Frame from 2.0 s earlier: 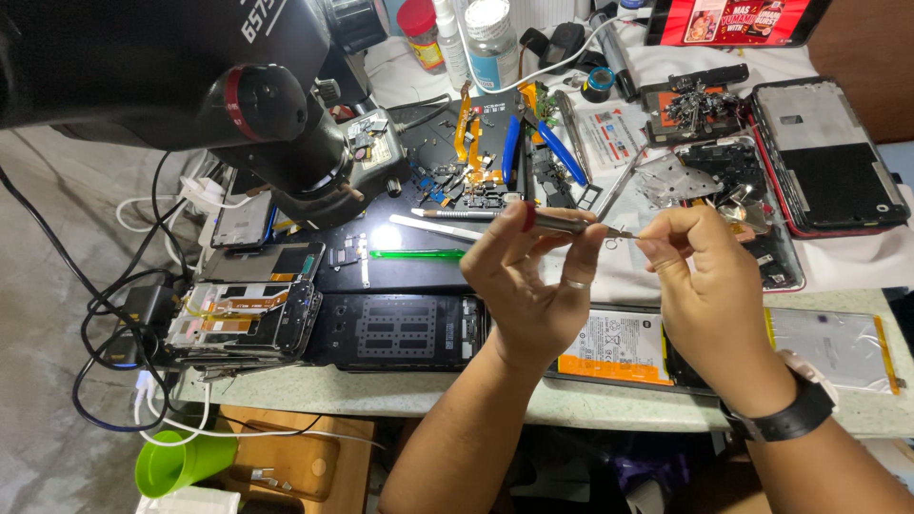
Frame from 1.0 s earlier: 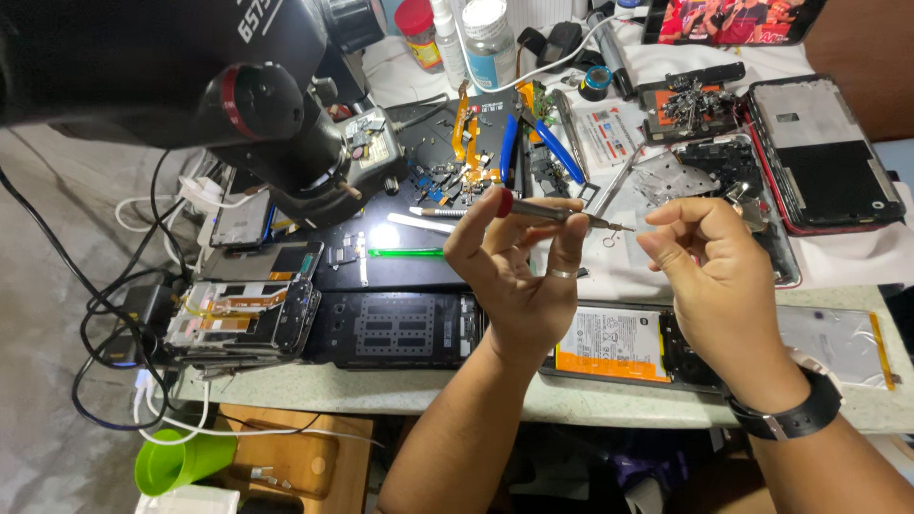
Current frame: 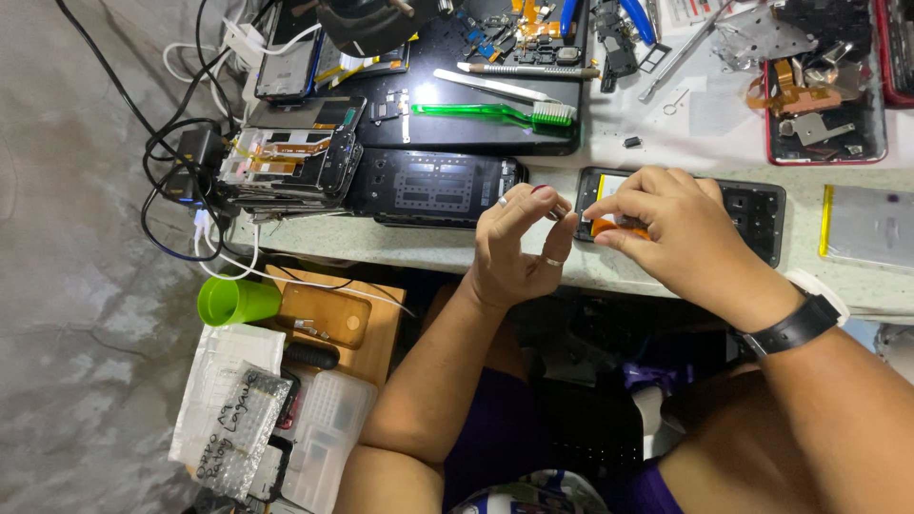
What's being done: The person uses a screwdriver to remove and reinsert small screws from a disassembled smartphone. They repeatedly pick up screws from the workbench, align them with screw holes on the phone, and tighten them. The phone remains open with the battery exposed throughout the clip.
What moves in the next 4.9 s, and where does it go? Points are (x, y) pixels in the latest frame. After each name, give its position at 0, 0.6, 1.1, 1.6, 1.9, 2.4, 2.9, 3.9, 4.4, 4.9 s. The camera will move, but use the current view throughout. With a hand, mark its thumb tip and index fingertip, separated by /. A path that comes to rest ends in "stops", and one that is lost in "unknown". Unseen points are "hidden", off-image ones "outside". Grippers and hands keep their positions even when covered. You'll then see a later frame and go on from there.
precision screwdriver with red cap: (556, 208) (564, 206) (570, 198) (589, 199) (585, 192) (589, 215) (587, 196) (590, 199) (591, 201) (593, 209)
left hand: (573, 214)/(546, 192) (578, 209)/(555, 186) (578, 202)/(559, 172) (585, 197)/(582, 166) (594, 196)/(586, 164) (592, 212)/(594, 187) (588, 194)/(589, 161) (602, 202)/(598, 164) (602, 210)/(599, 169) (599, 212)/(595, 182)
right hand: (599, 243)/(593, 217) (602, 241)/(589, 223) (590, 240)/(588, 230) (581, 240)/(595, 228) (585, 243)/(596, 235) (584, 243)/(595, 226) (582, 242)/(590, 223) (584, 242)/(593, 230) (587, 240)/(592, 228) (586, 237)/(608, 233)

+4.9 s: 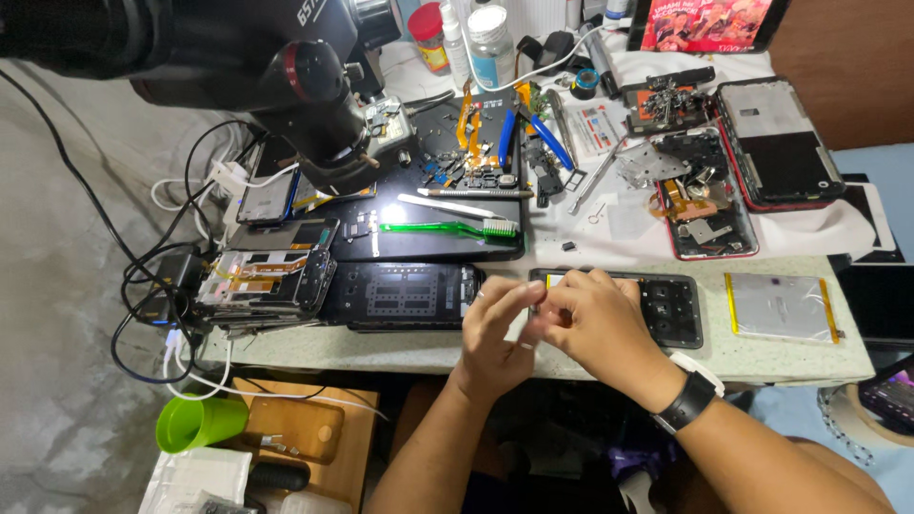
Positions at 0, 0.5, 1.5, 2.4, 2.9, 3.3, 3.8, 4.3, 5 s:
precision screwdriver with red cap: (534, 306) (535, 314) (514, 162) (537, 176) (545, 179) (545, 184) (545, 191) (553, 169) (558, 160)
left hand: (540, 307)/(532, 285) (543, 311)/(535, 291) (517, 167)/(462, 146) (542, 183)/(493, 150) (559, 190)/(508, 155) (558, 190)/(509, 160) (572, 188)/(542, 156) (570, 179)/(547, 145) (573, 180)/(547, 145)
right hand: (536, 329)/(554, 325) (540, 331)/(543, 313) (542, 335)/(543, 330) (593, 215)/(595, 197) (590, 213)/(596, 203) (587, 212)/(598, 207) (683, 139)/(694, 139) (670, 112)/(668, 117) (656, 127)/(658, 128)

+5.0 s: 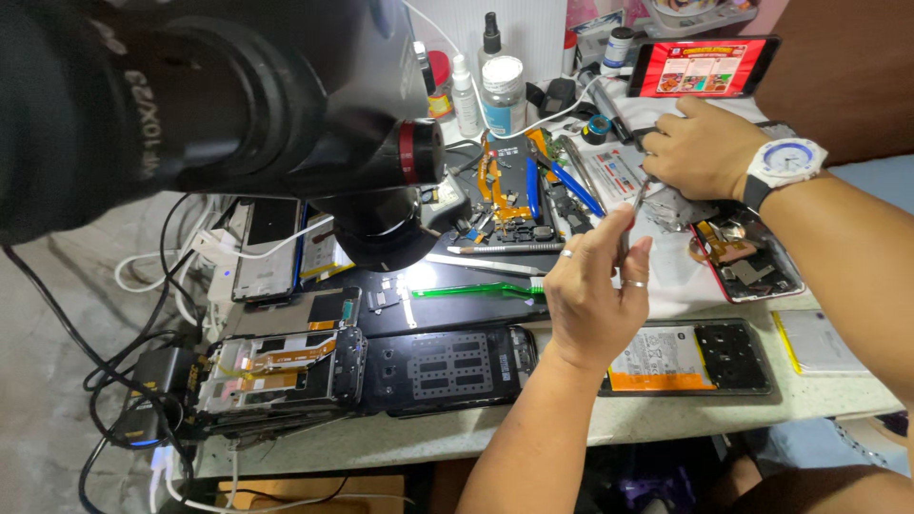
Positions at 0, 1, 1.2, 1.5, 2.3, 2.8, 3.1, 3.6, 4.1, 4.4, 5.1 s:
precision screwdriver with red cap: (630, 221) (627, 220) (630, 224) (640, 228) (621, 279) (644, 299) (644, 297) (638, 295) (636, 293) (634, 293) (625, 265)
tiny screw: hidden hidden hidden hidden hidden (684, 273) (680, 270) (671, 268) (665, 264) (665, 264) (662, 248)
left hand: (643, 241)/(622, 208) (645, 241)/(624, 210) (647, 245)/(625, 215) (656, 270)/(637, 245) (617, 283)/(557, 282) (635, 311)/(577, 303) (637, 307)/(579, 316) (630, 304)/(579, 311) (624, 296)/(579, 313) (624, 297)/(579, 313) (634, 274)/(574, 278)
right hand: (669, 167)/(669, 168) (709, 225)/(715, 221) (705, 263)/(707, 269) (701, 262)/(704, 267) (694, 255)/(694, 266) (707, 257)/(696, 261) (696, 255)/(681, 265) (688, 256)/(675, 263) (678, 259)/(671, 260) (676, 259)/(668, 259) (677, 248)/(669, 248)

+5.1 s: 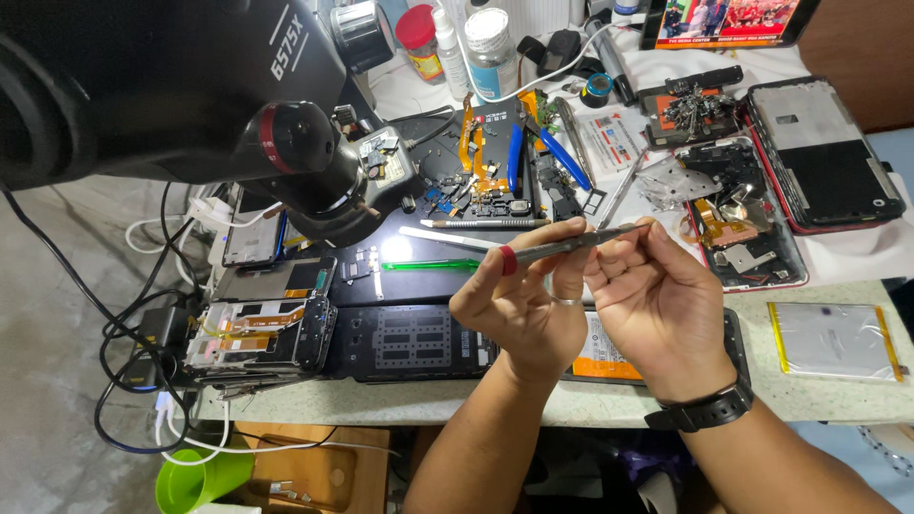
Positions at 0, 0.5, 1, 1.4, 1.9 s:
precision screwdriver with red cap: (570, 244) (568, 247) (564, 240) (532, 252) (520, 362)
tiny screw: (641, 226) (639, 225) (639, 222) (611, 250) hidden
left hand: (588, 254)/(503, 256) (586, 258)/(500, 261) (581, 252)/(497, 254) (545, 263)/(467, 253) (532, 371)/(500, 349)
right hand: (660, 226)/(648, 226) (659, 226)/(646, 225) (656, 225)/(644, 224) (673, 229)/(655, 236) (569, 376)/(563, 353)

